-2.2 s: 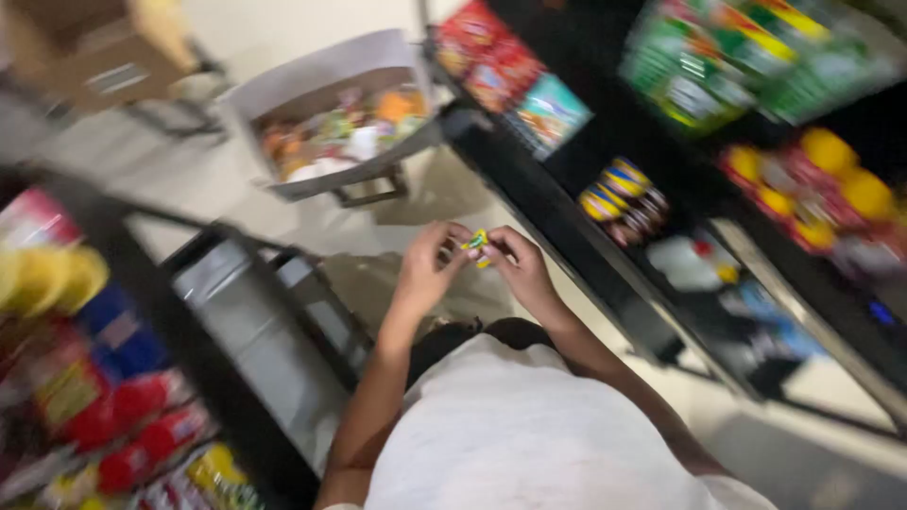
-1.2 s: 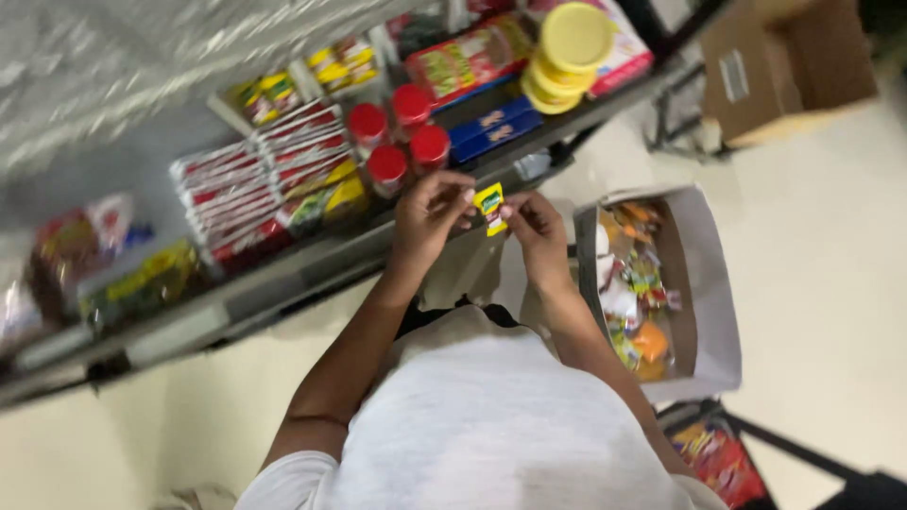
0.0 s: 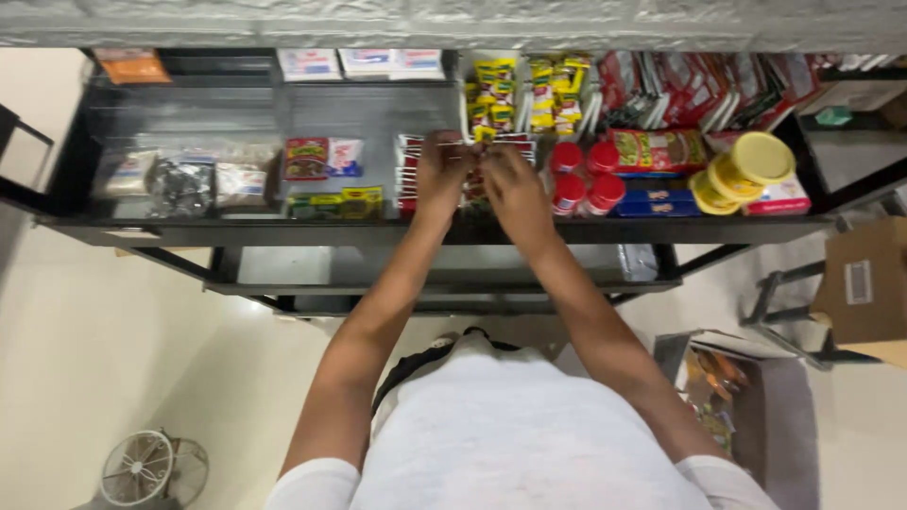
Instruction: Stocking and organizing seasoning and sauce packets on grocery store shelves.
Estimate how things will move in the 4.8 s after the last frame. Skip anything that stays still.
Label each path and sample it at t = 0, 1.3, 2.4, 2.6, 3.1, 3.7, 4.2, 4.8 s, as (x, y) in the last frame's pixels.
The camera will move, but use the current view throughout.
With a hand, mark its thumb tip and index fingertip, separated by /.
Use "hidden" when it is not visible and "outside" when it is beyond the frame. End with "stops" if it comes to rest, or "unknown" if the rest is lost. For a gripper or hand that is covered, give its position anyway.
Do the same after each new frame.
bunch of yellow-green Knorr sachets: hidden hidden (666, 489) (666, 489) (666, 489) (669, 492) (736, 487) (649, 327)
left hand: (471, 153)/(460, 139) (541, 265)/(544, 250) (644, 421)/(653, 413) (649, 420)/(658, 414) (681, 432)/(690, 428) (708, 419)/(715, 416) (702, 428)/(704, 414) (649, 338)/(654, 329)
right hand: (484, 176)/(481, 159) (540, 262)/(549, 245) outside outside (670, 504)/(674, 508) (655, 489)/(668, 492) (735, 500)/(745, 503) (674, 354)/(689, 343)

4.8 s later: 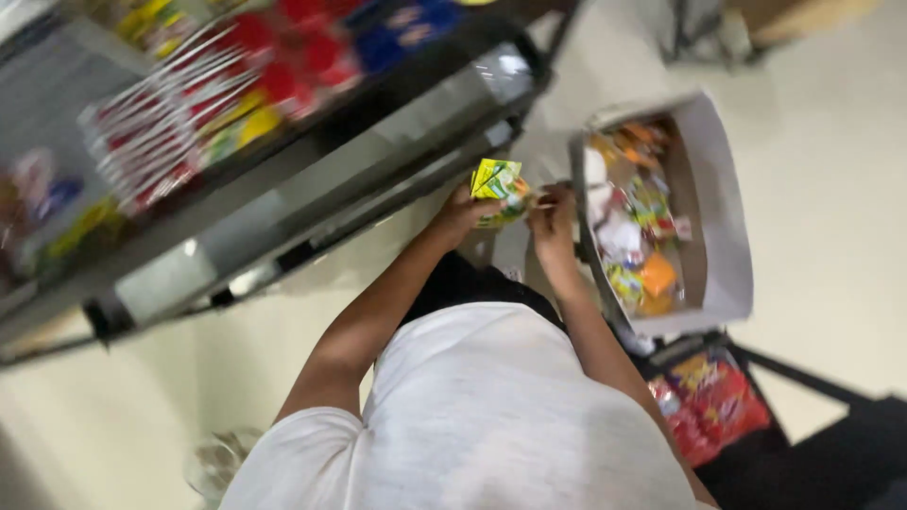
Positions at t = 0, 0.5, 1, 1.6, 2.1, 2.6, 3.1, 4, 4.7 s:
bunch of yellow-green Knorr sachets: (499, 190) (268, 261) (86, 329) (37, 372) outside outside outside outside outside
yellow-green Knorr sachet: hidden hidden hidden outside (15, 280) (28, 271) (2, 289) (2, 289) (47, 257)
left hand: (503, 203)/(508, 186) (291, 267)/(296, 244) (82, 336)/(79, 319) (39, 365)/(30, 351) outside outside outside outside outside
right hand: (532, 205)/(543, 185) (269, 249)/(253, 234) (125, 302)/(112, 284) (38, 294)/(37, 289) (65, 246)/(64, 232) (75, 242)/(54, 234) (45, 241)/(17, 230) (47, 261)/(19, 231) (45, 253)/(33, 240)

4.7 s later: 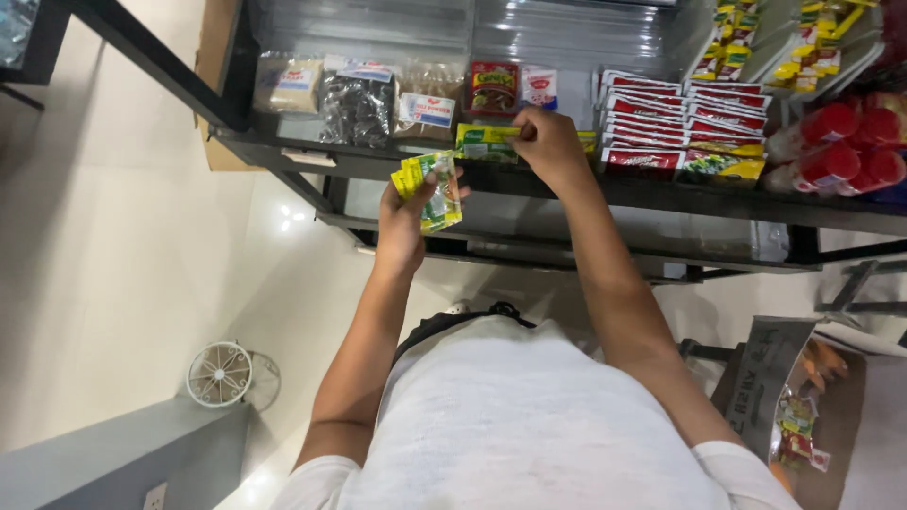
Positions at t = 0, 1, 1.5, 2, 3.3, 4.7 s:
bunch of yellow-green Knorr sachets: (431, 190) (417, 177) (443, 192) (414, 150) (489, 115) (493, 144)
yellow-green Knorr sachet: (489, 140) (483, 136) (461, 138) hidden hidden hidden
left hand: (430, 176)/(438, 165) (416, 161)/(422, 152) (463, 183)/(459, 168) (420, 136)/(411, 127) (480, 96)/(474, 75) (502, 134)/(502, 98)
right hand: (509, 140)/(517, 126) (502, 146)/(513, 110) (467, 164)/(469, 156) (506, 143)/(515, 136) (510, 125)/(519, 114) (582, 130)/(580, 123)

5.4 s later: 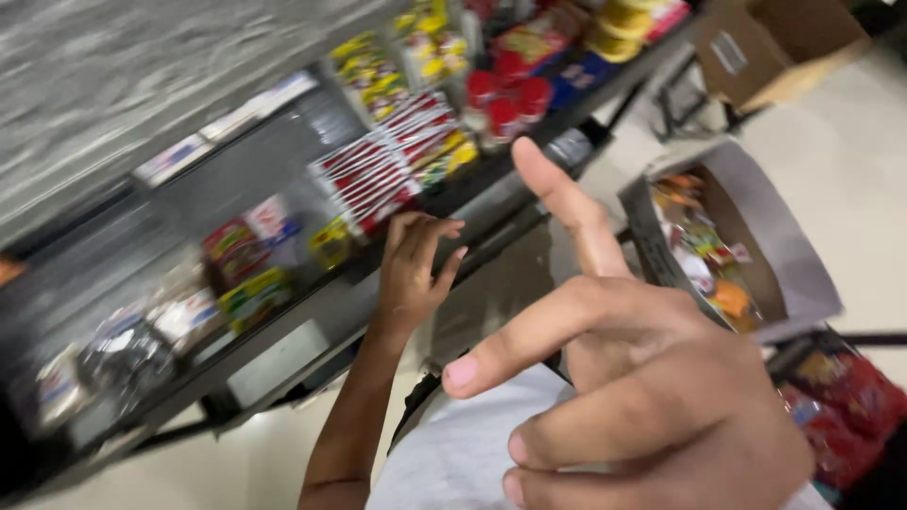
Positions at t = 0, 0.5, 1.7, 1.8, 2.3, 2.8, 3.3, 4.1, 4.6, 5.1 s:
yellow Magic Sarap packet: (332, 242) (332, 242) (332, 242) (332, 242) (332, 242) (346, 235) (327, 197) (303, 198) stops
left hand: (462, 248)/(457, 222) (592, 233)/(600, 205) (510, 294)/(504, 263) (497, 297)/(486, 269) (368, 288)/(358, 274) (328, 243)/(323, 234) (307, 199)/(303, 194) (386, 260)/(373, 239) (514, 296)/(520, 272) (625, 279)/(622, 257)
right hand: (497, 475)/(550, 496) (763, 336)/(763, 311) (545, 273)/(539, 275) (526, 271)/(522, 272) (465, 290)/(449, 282) (407, 277)/(393, 275) (396, 284)/(385, 285) (433, 288)/(414, 284) (543, 287)/(537, 276) (649, 294)/(649, 286)

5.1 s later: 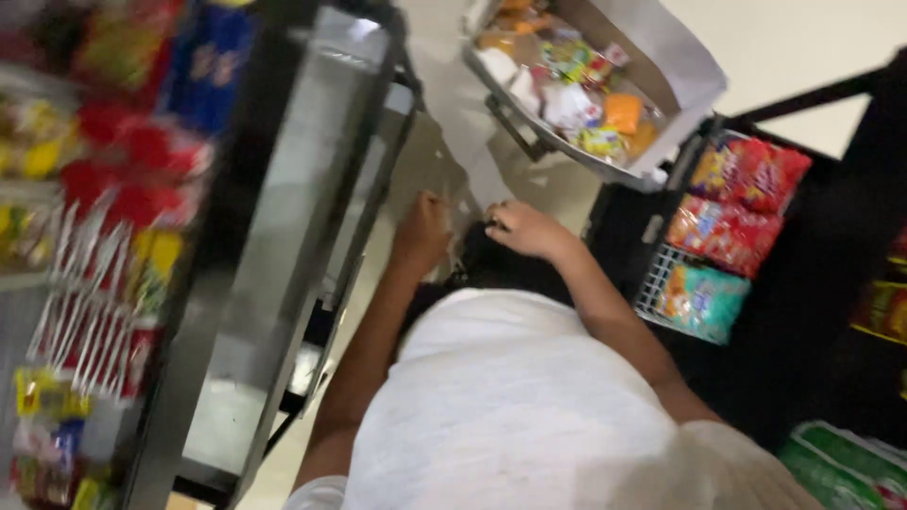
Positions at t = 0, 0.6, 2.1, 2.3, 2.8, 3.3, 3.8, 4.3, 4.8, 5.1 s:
bunch of yellow-green Knorr sachets: hidden (574, 60) (574, 60) (574, 60) (570, 55) (566, 49) (552, 76) (574, 58) (588, 59) (597, 55)
left hand: (459, 231)/(446, 205) (522, 179)/(520, 152) (566, 56)/(580, 32) (568, 37)/(579, 29) (557, 44)/(565, 25) (559, 61)/(572, 48) (543, 62)/(552, 46) (567, 53)/(573, 38) (592, 53)/(585, 45) (605, 54)/(598, 47)
right hand: (489, 233)/(487, 220) (599, 173)/(615, 146) (612, 141)/(630, 139) (628, 130)/(643, 125) (622, 103)/(623, 102) (597, 69)/(604, 35) (616, 91)/(623, 88) (619, 67)/(620, 53) (659, 44)/(659, 43) (640, 47)/(639, 45)

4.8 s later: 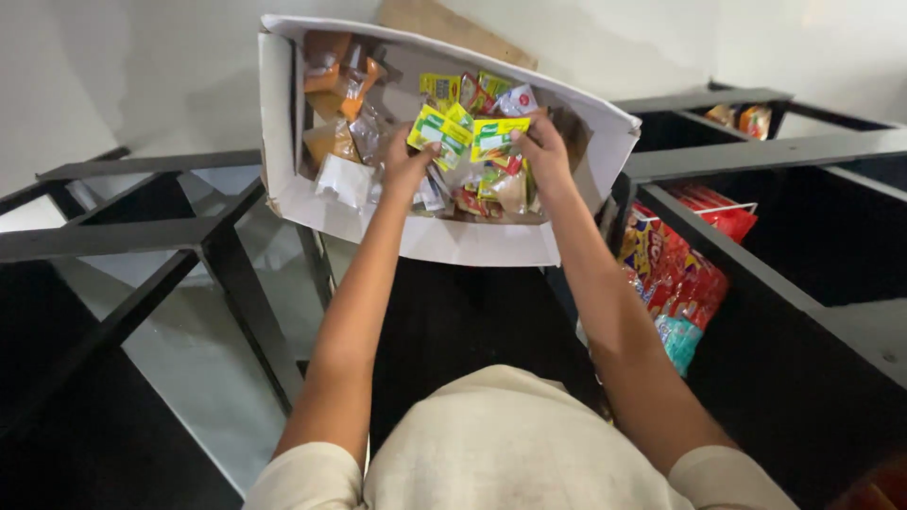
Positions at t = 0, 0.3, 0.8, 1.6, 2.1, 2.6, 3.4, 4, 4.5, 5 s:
bunch of yellow-green Knorr sachets: (439, 135) (446, 139) (460, 168) (478, 183) (422, 205) (417, 208) (414, 198) (426, 192) (409, 183) (394, 172)
yellow-green Knorr sachet: (499, 137) (478, 153) (499, 158) hidden hidden hidden hidden hidden hidden hidden
yellow-green Knorr sachet: hidden hidden hidden (527, 211) (512, 174) (483, 190) (469, 218) (483, 194) (446, 177) (422, 184)
left hand: (438, 145)/(426, 127) (452, 154)/(441, 136) (440, 156)/(449, 154) (454, 175)/(458, 171) (423, 217)/(414, 202) (421, 220)/(409, 203) (413, 200)/(410, 192) (429, 204)/(411, 177) (415, 192)/(403, 171) (395, 182)/(388, 163)
right hand: (512, 133)/(513, 122) (488, 155)/(487, 139) (509, 154)/(509, 136) (480, 191)/(485, 161) (485, 140)/(483, 133) (453, 162)/(456, 133) (460, 183)/(450, 170) (485, 142)/(479, 155) (449, 168)/(447, 151) (450, 185)/(451, 180)

